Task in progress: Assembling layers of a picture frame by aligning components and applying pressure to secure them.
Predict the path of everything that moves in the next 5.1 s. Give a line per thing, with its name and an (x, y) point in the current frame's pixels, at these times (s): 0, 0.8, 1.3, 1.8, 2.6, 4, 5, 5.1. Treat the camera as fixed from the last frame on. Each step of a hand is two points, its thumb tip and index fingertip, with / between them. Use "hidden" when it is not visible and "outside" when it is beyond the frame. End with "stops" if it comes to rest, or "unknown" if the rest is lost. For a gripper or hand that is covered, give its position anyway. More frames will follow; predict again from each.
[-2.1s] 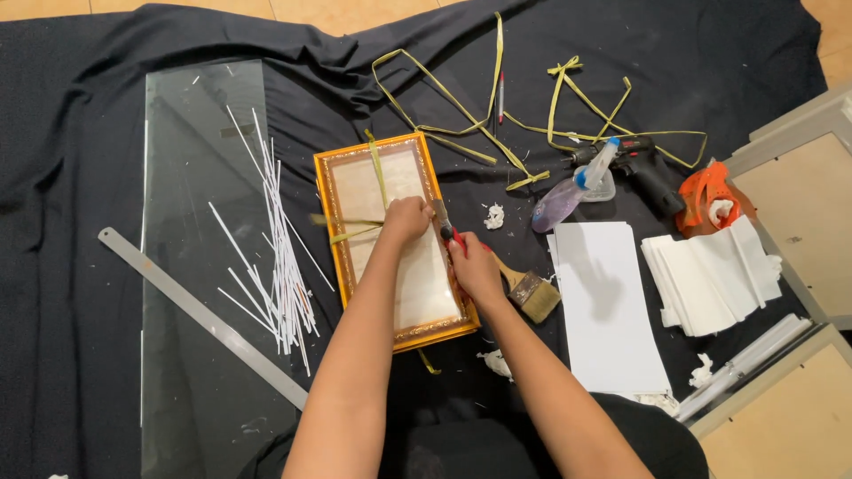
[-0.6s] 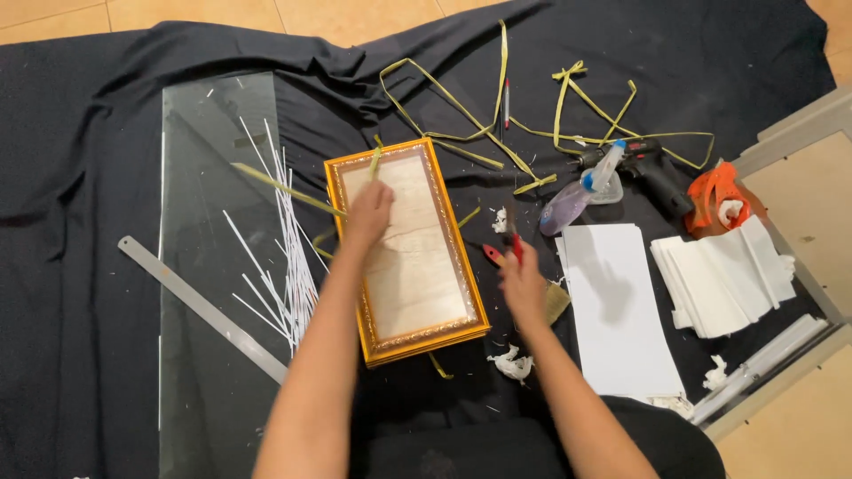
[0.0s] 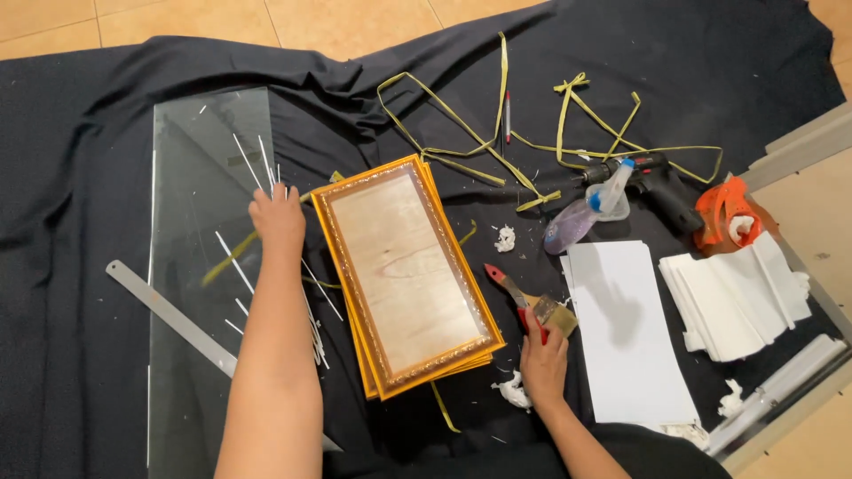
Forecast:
gold picture frame with grey back: (407, 273) (407, 273) (398, 250) (375, 175) (361, 111) (355, 86) (499, 281) (498, 287)
stack of gold picture frames: (406, 285) (406, 285) (398, 264) (378, 190) (362, 127) (357, 105) stops
red utility knife: (531, 321) (518, 336) stops
yellow tie string: (262, 232) (279, 119) stops
left hand: (288, 206)/(292, 191) (382, 426)/(356, 365) (381, 374)/(350, 331) (362, 293)/(337, 272) (346, 223)/(321, 202) (338, 190)/(309, 170) (416, 387)/(367, 336) (416, 390)/(367, 335)
right hand: (527, 338)/(528, 309) (465, 380)/(481, 329) (455, 344)/(466, 313) (430, 269)/(446, 246) (413, 204)/(431, 201) (416, 128)/(427, 133) (561, 360)/(576, 360) (547, 374)/(564, 373)

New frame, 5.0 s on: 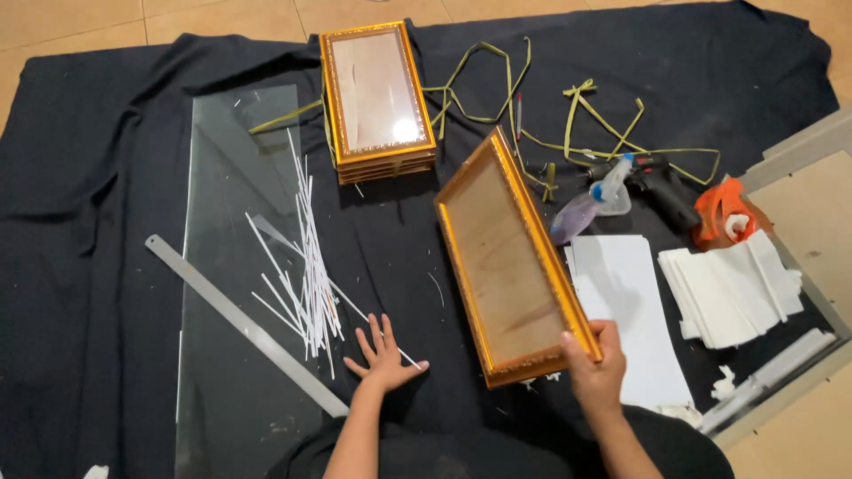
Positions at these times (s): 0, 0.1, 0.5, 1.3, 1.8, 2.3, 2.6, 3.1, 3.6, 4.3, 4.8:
gold picture frame with grey back: (513, 259) (512, 267) (480, 275) (449, 293) stops
left hand: (429, 366)/(384, 317) (429, 368)/(384, 316) (407, 345)/(385, 317) (393, 325)/(384, 313) (410, 329)/(383, 314) (410, 327)/(381, 313) (414, 327)/(380, 310) (421, 330)/(382, 308) (421, 330)/(382, 306) (402, 339)/(377, 303) (427, 433)/(420, 433)
right hand: (569, 336)/(583, 337) (555, 351)/(571, 351) (492, 370)/(504, 365) (404, 386)/(408, 343) (523, 316)/(529, 314) (527, 326)/(527, 309) (523, 326)/(524, 316) (513, 323)/(518, 311) (507, 324)/(515, 306) (506, 323)/(513, 304) (515, 333)/(522, 310)

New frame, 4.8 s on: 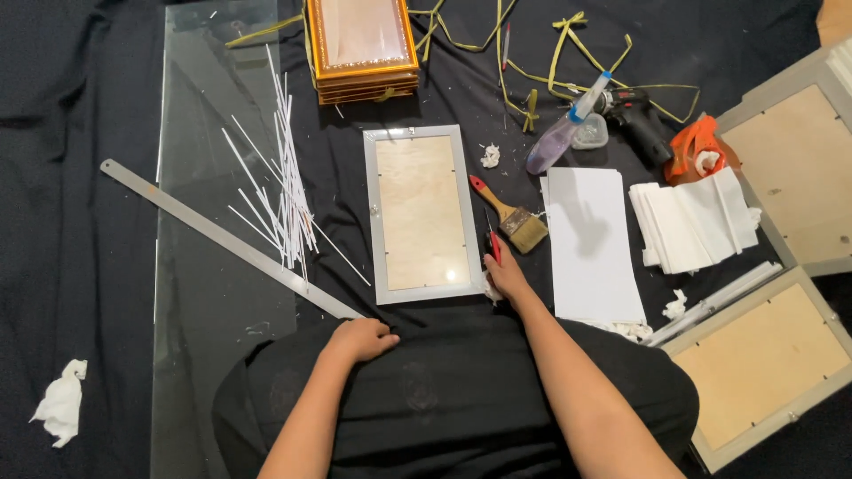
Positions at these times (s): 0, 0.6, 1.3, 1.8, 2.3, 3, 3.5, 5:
red utility knife: (494, 246) (497, 248) (491, 238) (467, 150) (447, 140) stops
left hand: (395, 337)/(389, 341) (411, 346)/(381, 366) (366, 271)/(364, 276) (384, 255)/(375, 229) (394, 256)/(386, 229) (390, 252)/(382, 229) (393, 236)/(388, 190) (399, 239)/(389, 192)
right hand: (485, 253)/(494, 234) (482, 256)/(490, 237) (487, 248)/(493, 236) (466, 173)/(476, 159) (456, 166)/(456, 146) (455, 167)/(455, 147) (456, 166)/(456, 147) (461, 173)/(455, 148)

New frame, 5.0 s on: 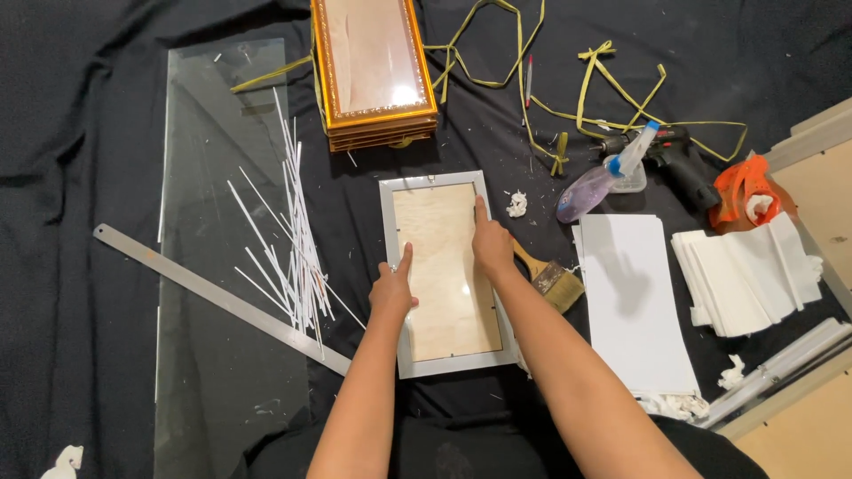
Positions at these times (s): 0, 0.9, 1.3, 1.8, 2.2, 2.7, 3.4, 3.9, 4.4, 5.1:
red utility knife: (477, 213) (480, 216) (480, 212) (477, 211) (477, 210) (480, 227) (478, 212) (481, 230) (484, 239) (486, 246)
left hand: (419, 299)/(408, 247) (417, 299)/(405, 246) (416, 299)/(405, 247) (413, 298)/(404, 246) (412, 300)/(404, 246) (412, 300)/(404, 246) (408, 300)/(404, 245) (407, 300)/(403, 245) (404, 300)/(404, 245) (400, 296)/(404, 245)
right hand: (486, 227)/(479, 199) (489, 234)/(481, 207) (485, 222)/(483, 198) (485, 223)/(480, 197) (483, 225)/(478, 199) (486, 244)/(480, 218) (485, 224)/(483, 198) (488, 247)/(482, 220) (489, 254)/(487, 228) (492, 262)/(491, 236)

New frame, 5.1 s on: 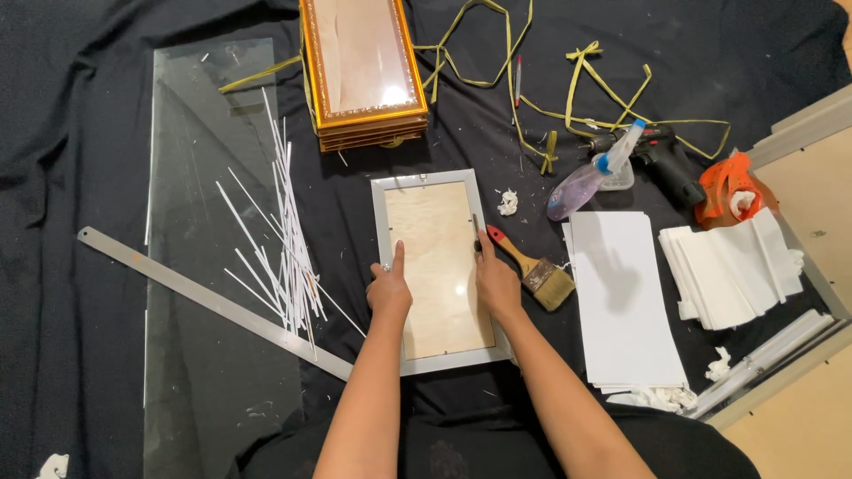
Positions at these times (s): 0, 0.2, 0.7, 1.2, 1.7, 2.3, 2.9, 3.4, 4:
red utility knife: (478, 243) (476, 244) (479, 253) (476, 246) (476, 253) (480, 262) (484, 280) (489, 300) (493, 319)
right hand: (483, 260)/(482, 234) (482, 258)/(480, 233) (487, 270)/(484, 243) (483, 262)/(481, 236) (487, 272)/(483, 242) (490, 284)/(484, 254) (494, 301)/(487, 270) (498, 321)/(491, 290) (504, 341)/(495, 308)

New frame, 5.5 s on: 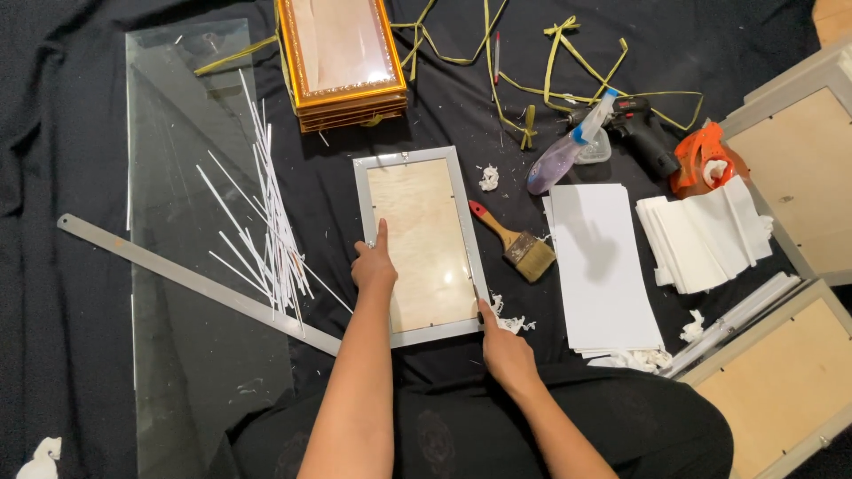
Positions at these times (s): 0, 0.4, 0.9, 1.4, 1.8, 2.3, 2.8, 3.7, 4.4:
red utility knife: (481, 311) (488, 326) (487, 310) (479, 309) (489, 331) (438, 328) (459, 325) (460, 322) (471, 318)
right hand: (495, 338)/(484, 301) (504, 359)/(490, 318) (498, 335)/(491, 303) (491, 334)/(483, 302) (507, 357)/(491, 324) (452, 348)/(441, 323) (431, 338)/(421, 328) (431, 337)/(422, 329) (441, 334)/(434, 325)

